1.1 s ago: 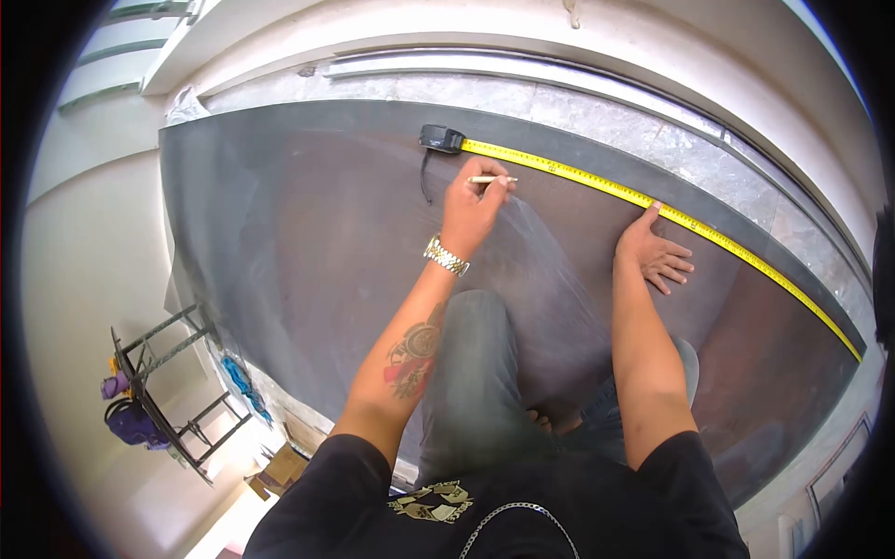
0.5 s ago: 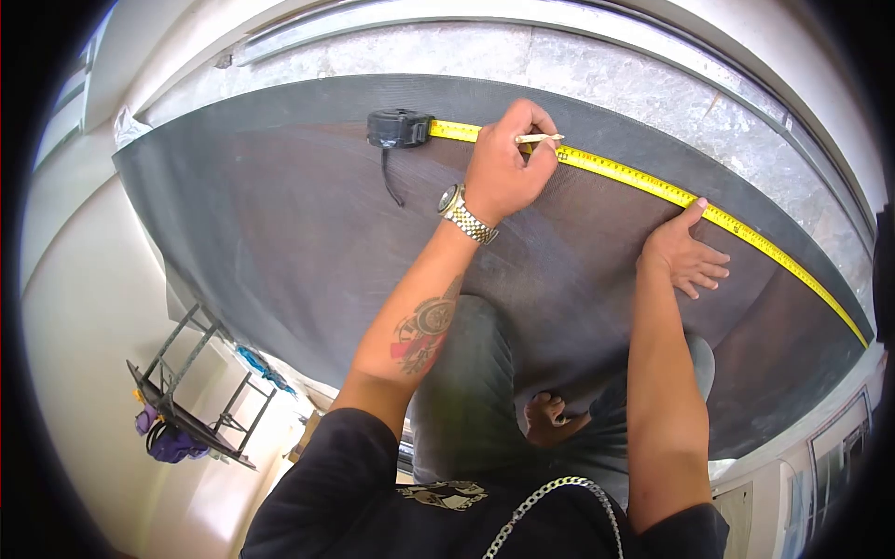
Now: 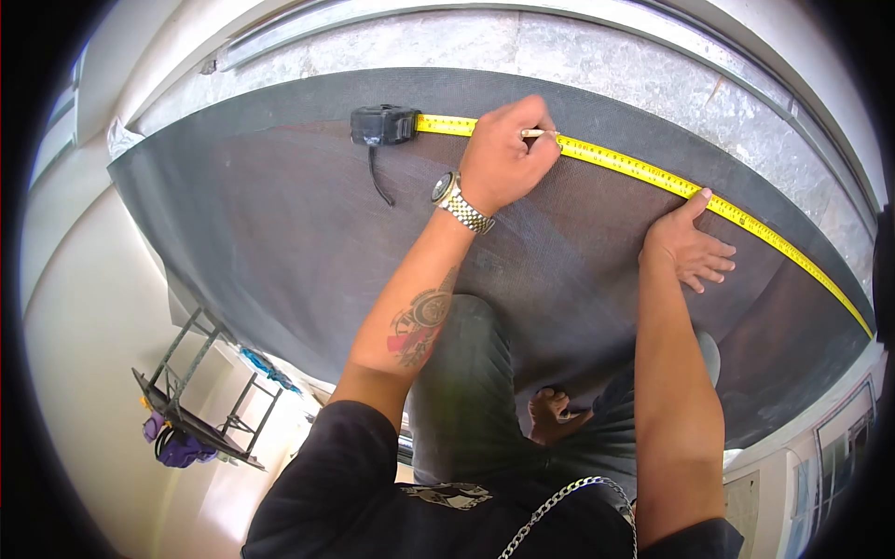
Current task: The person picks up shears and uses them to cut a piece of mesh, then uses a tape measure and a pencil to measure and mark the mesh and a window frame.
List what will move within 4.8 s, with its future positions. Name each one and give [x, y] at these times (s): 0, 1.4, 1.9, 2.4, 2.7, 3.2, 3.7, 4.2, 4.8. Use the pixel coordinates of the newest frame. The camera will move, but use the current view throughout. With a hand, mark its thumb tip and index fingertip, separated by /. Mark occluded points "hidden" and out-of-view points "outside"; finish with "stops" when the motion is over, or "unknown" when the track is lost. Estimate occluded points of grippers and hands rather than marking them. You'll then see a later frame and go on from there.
yellow tape measure with black case: [620, 164] [619, 168] [618, 168] [619, 169] [619, 169] [620, 170] [621, 172] [621, 174] [641, 205]
white pencil: [540, 133] [541, 136] [543, 130] [543, 131] [537, 129] [533, 137] [521, 140] [568, 149] [372, 113]
left hand: [546, 133]/[543, 133] [547, 136]/[543, 134] [551, 132]/[545, 132] [550, 132]/[544, 134] [549, 132]/[543, 133] [543, 137]/[537, 138] [531, 143]/[523, 143] [567, 164]/[566, 161] [427, 150]/[395, 131]

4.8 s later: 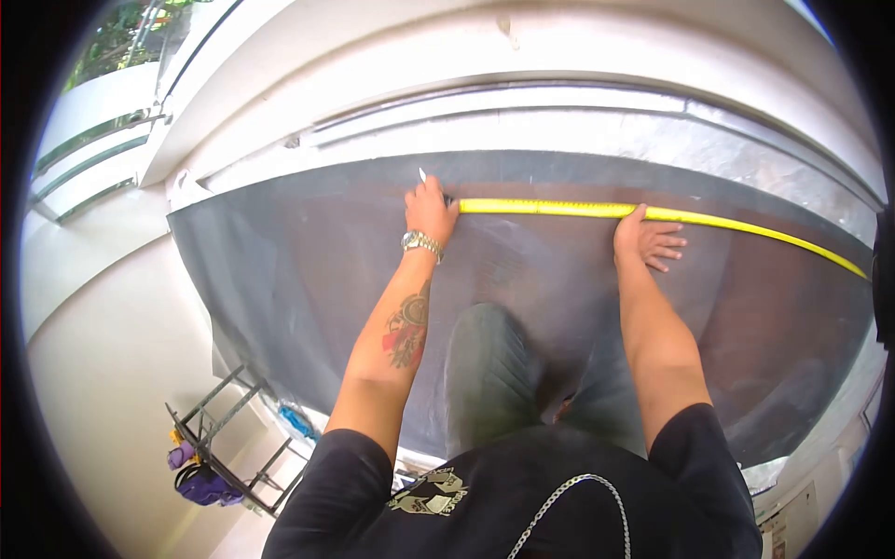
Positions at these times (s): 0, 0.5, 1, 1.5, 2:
yellow tape measure with black case: [587, 210] [660, 343] [641, 465] [698, 498] outside
white pencil: [422, 176] [429, 312] [421, 470] [486, 539] hidden
left hand: [455, 197]/[436, 186] [467, 339]/[450, 335] [466, 481]/[444, 480] [523, 537]/[498, 536] outside
right hand: [641, 207]/[679, 229] [758, 313]/[747, 305] [759, 414]/[758, 403] [801, 424]/[800, 419] outside

